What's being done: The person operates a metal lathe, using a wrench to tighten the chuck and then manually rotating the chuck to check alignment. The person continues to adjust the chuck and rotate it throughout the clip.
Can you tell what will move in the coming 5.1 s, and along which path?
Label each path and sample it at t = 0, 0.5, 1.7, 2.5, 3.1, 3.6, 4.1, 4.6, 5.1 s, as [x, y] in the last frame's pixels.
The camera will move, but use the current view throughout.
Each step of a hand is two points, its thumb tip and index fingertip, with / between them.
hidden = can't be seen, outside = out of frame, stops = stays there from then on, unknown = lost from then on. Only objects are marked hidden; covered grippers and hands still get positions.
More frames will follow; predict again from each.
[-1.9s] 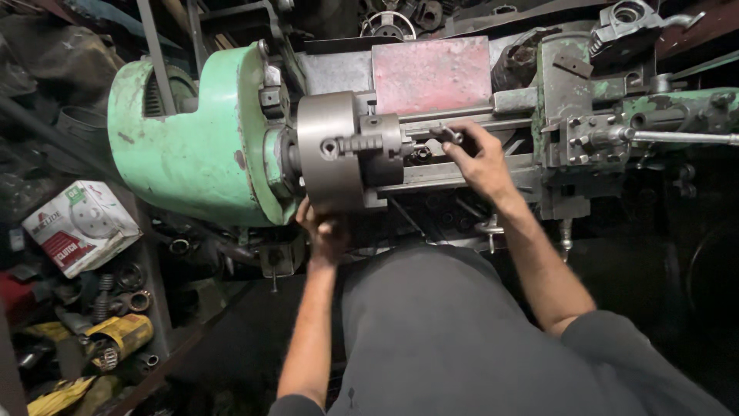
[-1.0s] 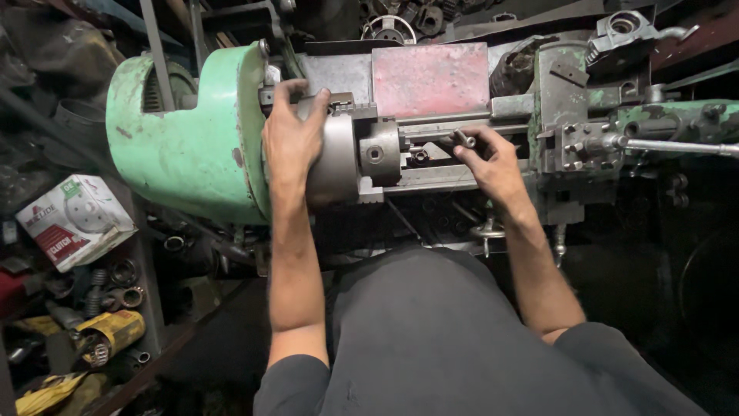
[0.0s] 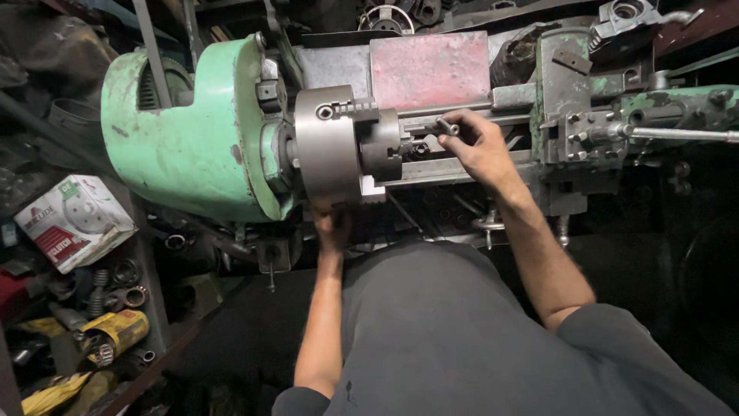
round steel lathe chuck: [342, 147] [341, 144] [341, 144] [345, 146] [366, 132] [359, 141] [377, 131] [343, 142] [356, 147]
T-handle chuck key: [439, 127] [431, 136] [461, 135] [433, 115] [378, 58] [422, 128] [436, 151] hidden hidden
left hand: [344, 207]/[341, 199] [304, 243]/[280, 235] [299, 210]/[297, 207] [315, 110]/[300, 91] [333, 104]/[319, 98] [381, 178]/[372, 160] [396, 193]/[415, 185] [383, 208]/[395, 204] [372, 216]/[394, 212]
right hand: [440, 140]/[442, 124] [434, 143]/[435, 126] [459, 146]/[462, 132] [438, 123]/[423, 105] [401, 78]/[390, 61] [430, 136]/[413, 104] [431, 158]/[428, 139] [447, 142]/[455, 105] [448, 178]/[494, 124]

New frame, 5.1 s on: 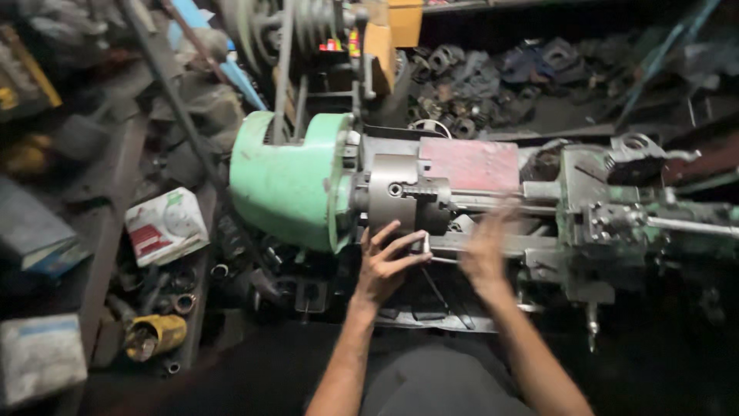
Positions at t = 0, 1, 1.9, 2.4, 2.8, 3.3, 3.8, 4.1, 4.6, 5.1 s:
strip of emery cloth: hidden hidden hidden hidden hidden hidden [433, 260] [429, 274] [428, 291] [435, 306]
left hand: [406, 258]/[426, 256] [397, 312]/[393, 294] [359, 356]/[358, 342] [343, 379]/[343, 366] [332, 327]/[329, 329] [356, 296]/[355, 286] [370, 298]/[363, 289] [356, 290]/[349, 281] [335, 292]/[316, 273] [427, 306]/[425, 304]
right hand: [474, 234]/[513, 193] [452, 306]/[460, 303] [378, 285]/[378, 280] [368, 286]/[362, 276] [395, 287]/[388, 273] [395, 295]/[377, 282] [426, 272]/[429, 267] [433, 282]/[434, 269] [431, 287]/[433, 285] [445, 295]/[435, 288]

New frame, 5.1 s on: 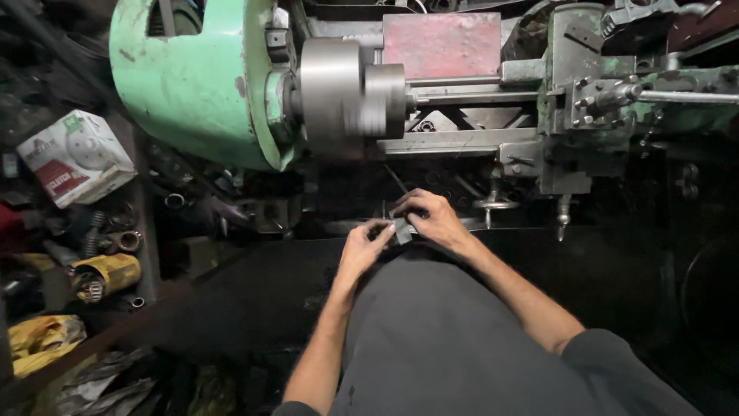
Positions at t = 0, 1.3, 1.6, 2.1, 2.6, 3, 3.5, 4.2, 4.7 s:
strip of emery cloth: [402, 229] [430, 112] stops
left hand: [394, 228]/[393, 226] [272, 205]/[252, 196] [276, 202]/[253, 192] [278, 199]/[261, 189] [276, 200]/[253, 194] [274, 201]/[251, 195] [278, 200]/[252, 195] stops
right hand: [411, 218]/[400, 211] [435, 111]/[434, 97] [428, 110]/[427, 101] [426, 110]/[426, 95] stops

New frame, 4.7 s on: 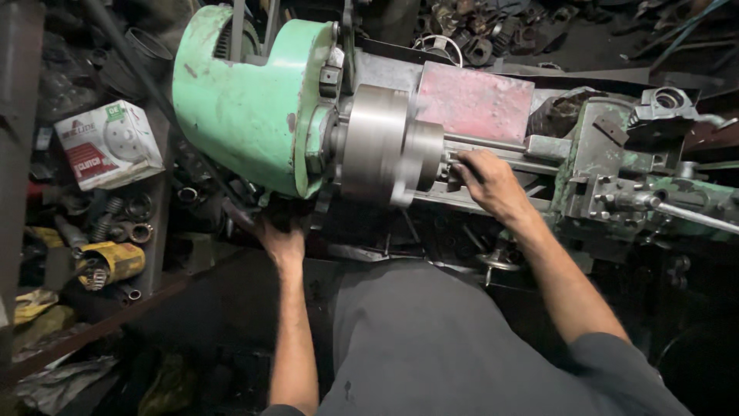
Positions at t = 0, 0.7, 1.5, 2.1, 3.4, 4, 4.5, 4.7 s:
left hand: [295, 219]/[267, 207] [294, 217]/[266, 206] [296, 217]/[269, 209] [287, 222]/[258, 214] [286, 220]/[254, 210] [293, 217]/[263, 207] [295, 217]/[250, 213] [296, 216]/[251, 211]

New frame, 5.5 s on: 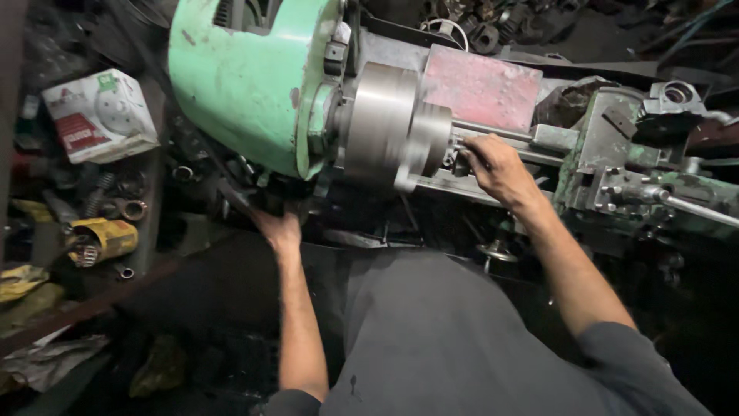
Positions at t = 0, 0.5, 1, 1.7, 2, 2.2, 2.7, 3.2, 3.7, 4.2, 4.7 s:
strip of emery cloth: [461, 161] [458, 161] [455, 167] [412, 237] hidden hidden hidden hidden hidden hidden hidden
strip of emery cloth: hidden hidden hidden hidden hidden hidden hidden [382, 223] [428, 243] [470, 236] [452, 167]
left hand: [290, 197]/[243, 189] [293, 200]/[263, 192] [316, 209]/[265, 197] [298, 217]/[267, 197] [299, 216]/[259, 194] [298, 217]/[257, 196] [304, 214]/[268, 198] [299, 218]/[271, 199] stops
right hand: [463, 155]/[461, 140] [464, 157]/[462, 142] [457, 163]/[457, 150] [407, 223]/[411, 215] [372, 222]/[383, 207] [359, 219]/[365, 214] [325, 203]/[322, 192] [389, 222]/[379, 205] [452, 248]/[438, 223] [469, 230]/[464, 213] [463, 152]/[461, 138]

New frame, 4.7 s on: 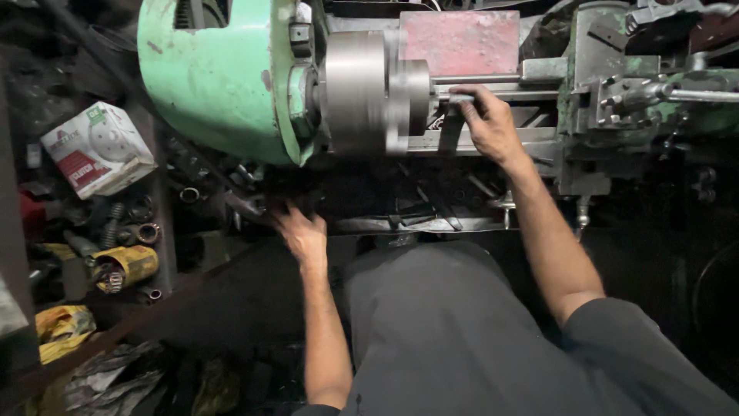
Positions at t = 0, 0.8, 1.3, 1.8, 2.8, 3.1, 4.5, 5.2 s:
strip of emery cloth: [453, 121] [459, 136] [458, 135] [455, 134] [456, 129] stops
left hand: [312, 211]/[286, 194] [314, 205]/[284, 193] [312, 205]/[282, 193] [313, 201]/[282, 191] [309, 197]/[267, 199] [308, 199]/[268, 198] [307, 201]/[263, 205] [307, 199]/[270, 198]

